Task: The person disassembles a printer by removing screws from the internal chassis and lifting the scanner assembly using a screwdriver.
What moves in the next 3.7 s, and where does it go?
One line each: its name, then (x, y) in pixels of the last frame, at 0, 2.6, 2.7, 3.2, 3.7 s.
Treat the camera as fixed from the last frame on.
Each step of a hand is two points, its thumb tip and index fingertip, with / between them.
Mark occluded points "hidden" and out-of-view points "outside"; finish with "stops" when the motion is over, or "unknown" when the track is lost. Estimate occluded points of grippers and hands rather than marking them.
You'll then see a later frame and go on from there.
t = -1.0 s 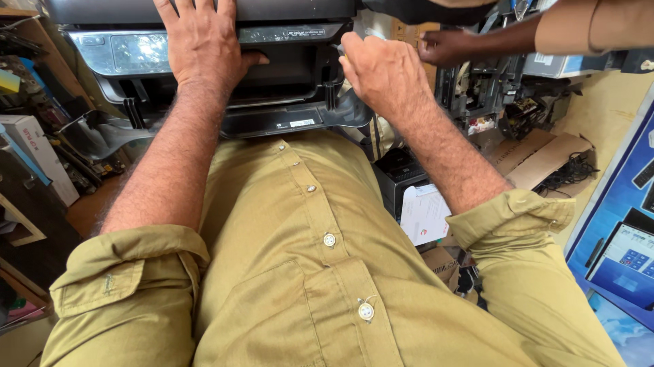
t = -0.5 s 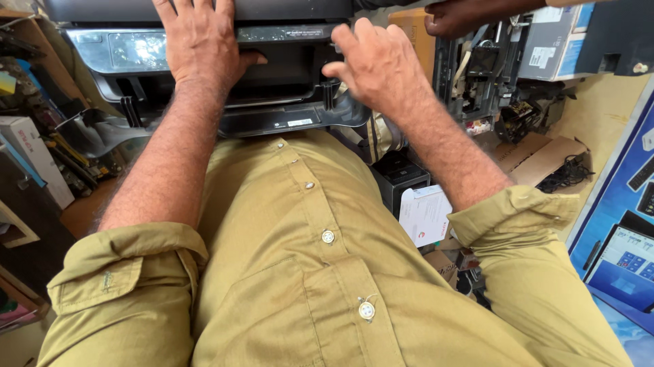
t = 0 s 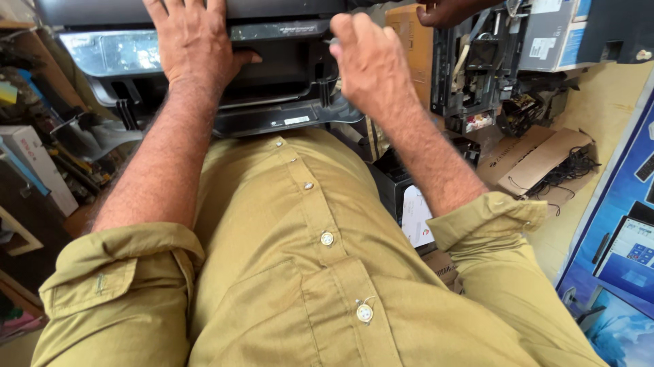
black-handled screwdriver: (333, 42) (372, 52) (370, 52) (343, 47) (341, 43)
right hand: (336, 47)/(338, 27) (369, 56)/(372, 45) (367, 58)/(370, 46) (348, 54)/(349, 44) (344, 40)/(364, 48)

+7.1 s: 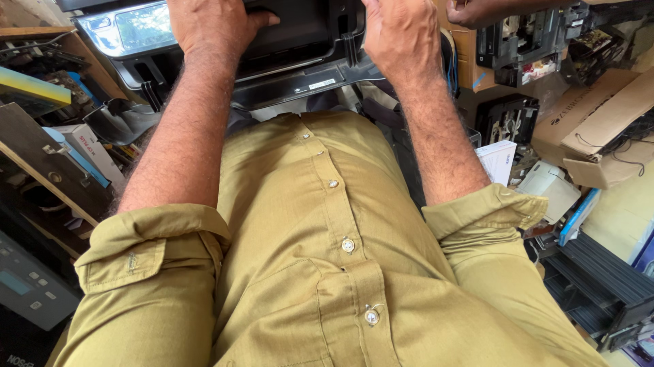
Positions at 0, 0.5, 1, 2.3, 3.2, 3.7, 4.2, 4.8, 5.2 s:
black-handled screwdriver: hidden hidden hidden (411, 63) (435, 96) (403, 105) (414, 97) (422, 112) (233, 253)

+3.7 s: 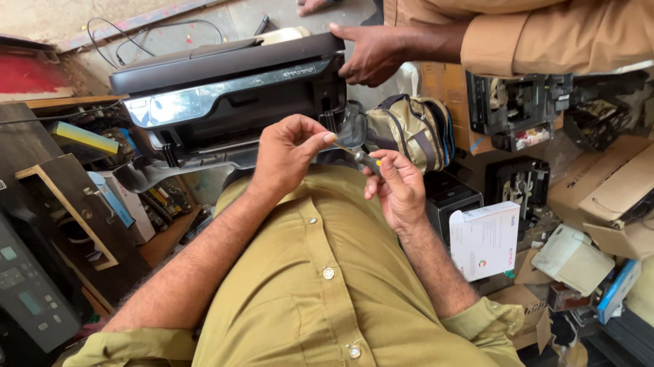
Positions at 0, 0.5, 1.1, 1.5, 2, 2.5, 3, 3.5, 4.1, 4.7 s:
black-handled screwdriver: (368, 161) (379, 156) (369, 160) (210, 279) (174, 344) (117, 339) (117, 339) (143, 335) (193, 301) (194, 299)
wooden drawer of spare parts: (77, 212) (77, 212) (77, 212) (77, 212) (77, 212) hidden hidden hidden hidden (68, 304)
left hand: (330, 136)/(324, 138) (313, 151)/(308, 153) (277, 265)/(277, 256) (166, 350)/(173, 328) outside outside/(119, 365) (86, 342)/(92, 341) (137, 270)/(120, 265) (102, 247)/(100, 247) (140, 273)/(135, 274)
right hand: (389, 160)/(375, 156) (403, 158)/(394, 153) (393, 169)/(388, 166) (220, 283)/(219, 272) (185, 351)/(169, 338) (128, 348)/(117, 332) (128, 350)/(113, 330) (151, 348)/(141, 325) (198, 314)/(193, 291) (197, 309)/(190, 288)

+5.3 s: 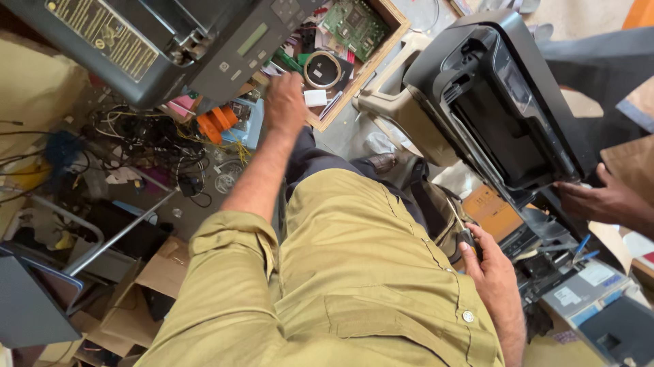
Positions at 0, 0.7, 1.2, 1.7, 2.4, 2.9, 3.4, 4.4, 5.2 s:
black-handled screwdriver: (464, 233) (461, 227) (457, 224) (465, 217) (459, 193) (447, 177) (461, 170) (435, 180) (312, 189)
green-handled screwdriver: hidden hidden hidden hidden (406, 192) (428, 193) (437, 187) (417, 203) (327, 204)
left hand: (298, 86)/(301, 83) (301, 57)/(302, 57) (288, 48)/(287, 50) (312, 74)/(313, 70) (402, 151)/(406, 142) (448, 169)/(452, 156) (459, 163)/(463, 148) (432, 194)/(440, 194) (291, 167)/(302, 155)
right hand: (461, 246)/(469, 225) (458, 239)/(465, 220) (454, 237)/(461, 218) (463, 228)/(471, 208) (453, 211)/(454, 182) (442, 199)/(438, 171) (455, 191)/(450, 163) (433, 196)/(439, 171) (330, 230)/(332, 200)

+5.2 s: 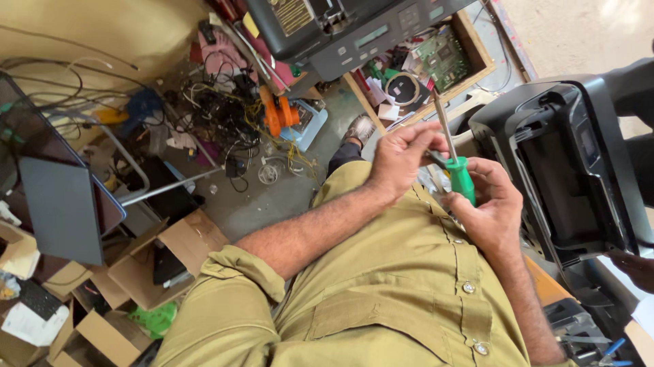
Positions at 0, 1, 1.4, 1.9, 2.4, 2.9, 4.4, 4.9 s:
green-handled screwdriver: (457, 168) (530, 163) (520, 171) (540, 178) (653, 283) outside outside outside
left hand: (427, 133)/(438, 127) outside outside (298, 89)/(296, 86) (511, 96)/(535, 73) (538, 165)/(591, 143) (607, 244)/(629, 235) (579, 237)/(570, 228)
right hand: (449, 194)/(464, 165) (522, 188)/(528, 164) (510, 194)/(517, 172) (527, 202)/(537, 178) (637, 300)/(648, 289) outside outside outside

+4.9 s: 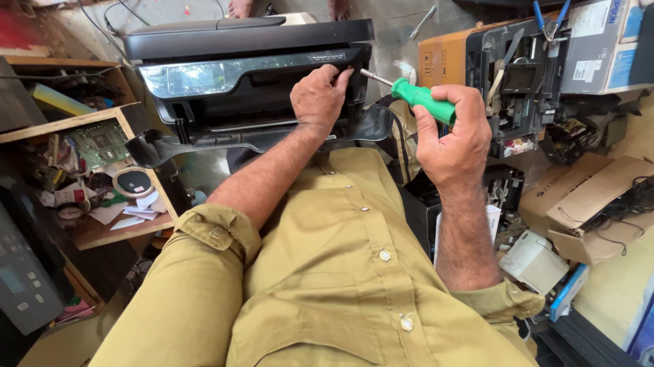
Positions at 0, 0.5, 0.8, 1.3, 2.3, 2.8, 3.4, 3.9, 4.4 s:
green-handled screwdriver: (409, 92) (391, 86) (384, 81) (377, 74) (394, 46) (384, 46) (392, 42) (386, 44) (391, 46)
left hand: (348, 72)/(336, 77) (350, 72)/(343, 73) (349, 71)/(341, 70) (350, 64)/(343, 62) (342, 69)/(331, 70) (344, 81)/(332, 72) (341, 80)/(329, 71) (345, 77)/(335, 61) (370, 41)/(374, 37)
right hand: (420, 107)/(440, 95) (400, 97)/(417, 82) (392, 94)/(408, 78) (390, 87)/(395, 68) (409, 38)/(423, 30) (398, 49)/(403, 33) (404, 41)/(411, 36) (406, 49)/(401, 36) (395, 57)/(402, 21)

